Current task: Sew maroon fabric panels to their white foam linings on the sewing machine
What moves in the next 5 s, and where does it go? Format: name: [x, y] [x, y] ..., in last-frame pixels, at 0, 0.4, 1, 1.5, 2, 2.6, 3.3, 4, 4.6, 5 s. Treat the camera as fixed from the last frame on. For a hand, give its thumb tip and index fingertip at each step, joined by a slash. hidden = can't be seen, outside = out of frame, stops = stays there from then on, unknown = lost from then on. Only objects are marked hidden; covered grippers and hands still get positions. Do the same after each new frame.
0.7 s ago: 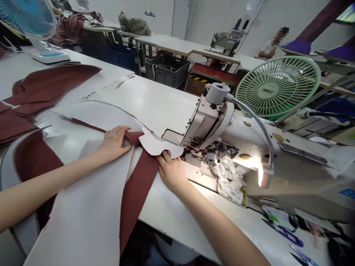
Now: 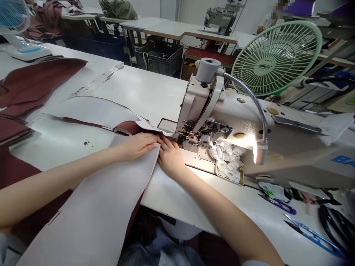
maroon fabric panel assembly: [136, 133] [135, 120] [142, 126] [145, 126] [148, 127] [149, 126] [149, 119] [146, 117] [147, 113] [148, 113]
white foam-backed panel: [97, 211] [113, 196] [123, 189] [126, 189] [131, 187] [133, 186] [139, 180] [145, 171] [148, 155] [150, 152]
left hand: [154, 145]/[158, 145] [164, 130]/[163, 131] [169, 144]/[174, 146] [173, 143]/[177, 144] [176, 144]/[176, 145] [171, 155]/[177, 154] [171, 152]/[179, 152] [165, 158]/[175, 161] [170, 148]/[179, 152] [170, 152]/[178, 155]
right hand: [156, 154]/[155, 147] [160, 153]/[158, 151] [165, 168]/[164, 163] [173, 168]/[170, 163] [175, 169]/[172, 162] [170, 182]/[168, 182] [171, 182]/[170, 182] [169, 183]/[168, 182] [173, 172]/[171, 169] [232, 186]/[225, 180]

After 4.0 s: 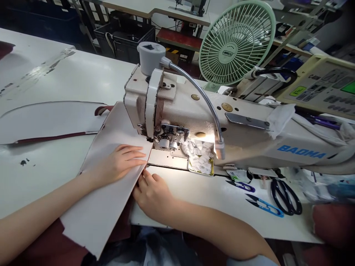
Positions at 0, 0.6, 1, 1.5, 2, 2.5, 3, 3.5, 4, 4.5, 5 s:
maroon fabric panel assembly: [100, 118] [101, 112] [103, 112] [102, 114] [101, 115] [97, 112] [99, 113] [99, 112] [102, 110] [93, 130] [89, 142]
white foam-backed panel: [108, 181] [112, 161] [112, 159] [114, 159] [116, 158] [114, 158] [115, 158] [115, 157] [120, 144] [116, 144] [121, 132]
small white label: hidden hidden hidden [239, 183] [163, 163] [146, 150] [146, 144] [146, 143] [150, 142] hidden hidden
left hand: [133, 161]/[145, 163] [137, 149]/[148, 152] [138, 154]/[148, 155] [138, 153]/[147, 154] [137, 152]/[147, 151] [137, 153]/[149, 152] [137, 148]/[147, 147] [137, 151]/[149, 149] [141, 142]/[148, 143] [114, 200]/[137, 179] [130, 177]/[141, 172]
right hand: [139, 188]/[138, 186] [144, 175]/[142, 171] [200, 181]/[194, 175] [241, 180]/[236, 179] [167, 168]/[166, 172] [149, 163]/[141, 159] [150, 160]/[145, 152] [151, 159]/[145, 151] [152, 157]/[150, 149] [133, 196]/[134, 200] [138, 187]/[137, 186]

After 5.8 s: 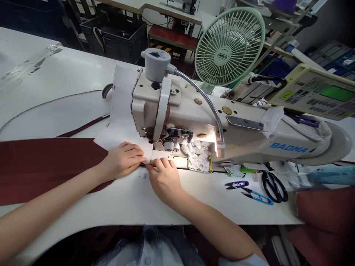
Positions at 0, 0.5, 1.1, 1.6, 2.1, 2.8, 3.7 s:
maroon fabric panel assembly: [86, 146] [85, 139] [80, 130] [74, 129] [84, 138] [77, 183] [40, 190]
white foam-backed panel: [122, 118] [125, 104] [125, 100] [125, 99] [128, 106] outside [85, 142]
left hand: [139, 158]/[146, 160] [144, 149]/[147, 150] [147, 139]/[147, 141] [149, 141]/[148, 143] [61, 139]/[56, 130] [63, 114]/[78, 108] [109, 187]/[126, 170]
right hand: [152, 169]/[148, 165] [153, 162]/[146, 154] [155, 159]/[148, 153] [157, 159]/[148, 153] [157, 161]/[148, 160] [139, 219]/[125, 218] [179, 198]/[180, 193]

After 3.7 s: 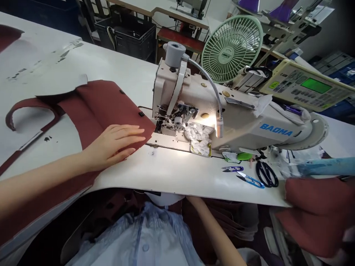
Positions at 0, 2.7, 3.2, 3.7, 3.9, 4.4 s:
maroon fabric panel assembly: [86, 140] [81, 152] [94, 138] [95, 141] [105, 149] [109, 140]
white foam-backed panel: [116, 111] [103, 90] [119, 110] [120, 114] [119, 108] [117, 108]
curved maroon strip with white backing: hidden [118, 148] [104, 125] [91, 103] [85, 94] [90, 95]
left hand: [131, 150]/[144, 140] [125, 114]/[136, 117] unknown
right hand: [180, 182]/[181, 178] [133, 161]/[126, 160] [132, 150]/[126, 139] [130, 148]/[123, 137] [138, 148]/[129, 140] [139, 156]/[136, 139]

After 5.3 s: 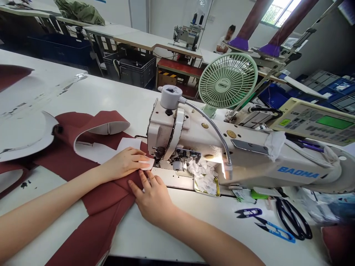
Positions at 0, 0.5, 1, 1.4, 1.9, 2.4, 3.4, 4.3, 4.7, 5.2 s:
maroon fabric panel assembly: [103, 188] [107, 192] [109, 190] [110, 188] [116, 187] [116, 177] [107, 176] [108, 180] [109, 182] [106, 184]
white foam-backed panel: [108, 144] [112, 147] [112, 144] [115, 142] [117, 141] [115, 136] [119, 136] [121, 143] stops
curved maroon strip with white backing: [83, 133] [88, 137] [91, 135] [95, 134] [99, 133] [101, 132] [104, 132] [96, 137] [92, 140] [88, 140]
small white fabric tab: hidden hidden hidden hidden hidden hidden hidden [204, 183] [202, 182] [157, 177]
left hand: [141, 167]/[148, 167] [148, 167]/[154, 167] [147, 164]/[154, 166] [148, 162]/[154, 166] [153, 162]/[153, 165] [154, 163]/[155, 166] [149, 166]/[151, 169] unknown
right hand: [135, 196]/[130, 180] [142, 197]/[137, 182] [141, 197]/[137, 181] [142, 203]/[139, 185] [147, 192]/[144, 177] [149, 187]/[146, 173] [150, 185]/[148, 172] [209, 189]/[204, 186] [207, 185]/[203, 184] [161, 178]/[158, 179]

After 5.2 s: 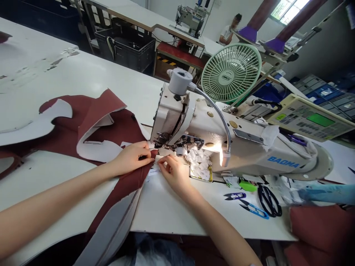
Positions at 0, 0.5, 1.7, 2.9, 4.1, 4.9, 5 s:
curved maroon strip with white backing: [89, 122] [89, 123] [90, 121] [93, 121] [100, 120] stops
small white fabric tab: [158, 163] [161, 169] [153, 158] [156, 150] [155, 150] hidden hidden
left hand: [154, 157]/[145, 163] [152, 151]/[148, 156] [153, 155]/[147, 161] [153, 150]/[149, 153] [151, 157]/[153, 159] [151, 154]/[151, 158] [151, 153]/[151, 157]
right hand: [161, 164]/[159, 165] [166, 167]/[164, 170] [156, 156]/[157, 160] [158, 151]/[158, 152] [159, 150]/[158, 152] [153, 168]/[149, 164] [153, 166]/[150, 162]

